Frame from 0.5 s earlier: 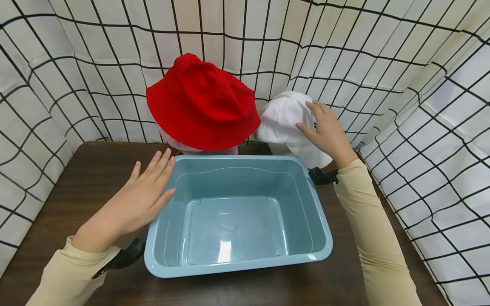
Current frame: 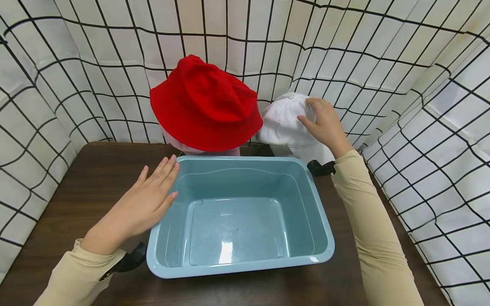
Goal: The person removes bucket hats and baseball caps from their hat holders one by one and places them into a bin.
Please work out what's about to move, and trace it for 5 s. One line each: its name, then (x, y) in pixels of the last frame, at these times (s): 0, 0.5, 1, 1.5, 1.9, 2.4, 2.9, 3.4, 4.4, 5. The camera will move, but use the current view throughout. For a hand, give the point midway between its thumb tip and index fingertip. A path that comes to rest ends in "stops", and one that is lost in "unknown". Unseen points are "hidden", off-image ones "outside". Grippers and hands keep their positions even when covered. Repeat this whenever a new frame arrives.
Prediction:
white baseball cap with black logo: (291, 124) (290, 124) (289, 125) (290, 125) (291, 124) (297, 117) (300, 113) (300, 118) (297, 124) (305, 110)
right hand: (293, 110) (293, 108) (293, 109) (296, 108) (302, 103) (311, 95) (317, 90) (316, 100) (300, 104) (315, 89)

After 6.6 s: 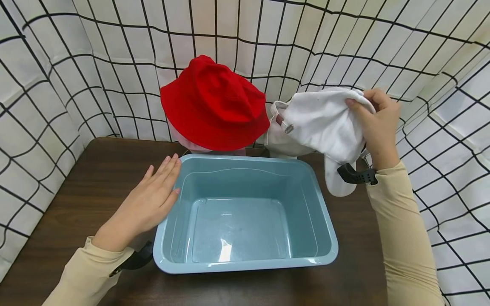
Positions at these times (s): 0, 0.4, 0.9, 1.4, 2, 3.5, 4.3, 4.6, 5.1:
white baseball cap with black logo: (325, 127) (314, 145) (302, 161) (285, 173) (261, 192) (243, 231) (236, 233) stops
right hand: (339, 101) (324, 116) (308, 129) (286, 139) (262, 162) (211, 213) (225, 212) (224, 213) (217, 213)

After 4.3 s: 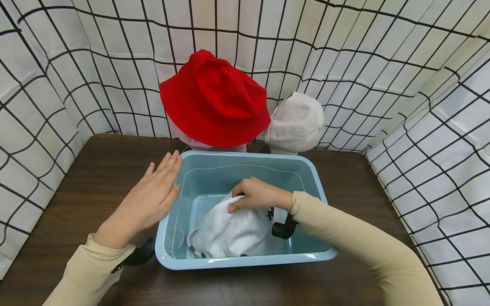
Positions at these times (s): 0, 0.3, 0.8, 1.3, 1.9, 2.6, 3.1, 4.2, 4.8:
right hand: (226, 209) (225, 210) (218, 210) (212, 210) (211, 210) (215, 208) (217, 204) (242, 184) (257, 169)

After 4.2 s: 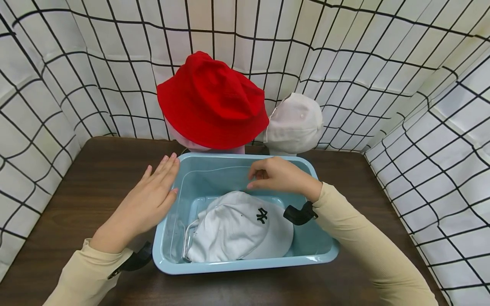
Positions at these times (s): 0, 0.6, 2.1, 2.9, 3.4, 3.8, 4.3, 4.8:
right hand: (240, 186) (255, 171) (287, 140) (297, 128) (301, 121) stops

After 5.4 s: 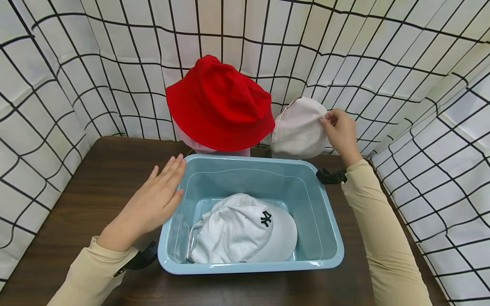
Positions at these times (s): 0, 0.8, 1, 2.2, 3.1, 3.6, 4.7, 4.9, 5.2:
cream baseball cap: (300, 129) (306, 127) (306, 126) (311, 129) (317, 129) (320, 126) (327, 125) (331, 125) (337, 126)
right hand: (313, 119) (322, 110) (323, 109) (320, 107) (327, 106) (332, 101) (339, 98) (342, 96) (347, 95)

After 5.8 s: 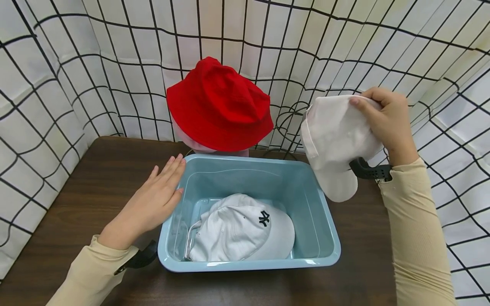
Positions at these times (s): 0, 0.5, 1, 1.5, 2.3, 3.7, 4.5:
cream baseball cap: (338, 140) (334, 146) (320, 159) (304, 177) (283, 196) (259, 226) (246, 224)
right hand: (341, 103) (337, 108) (318, 120) (285, 136) (253, 159) (212, 196) (189, 215)

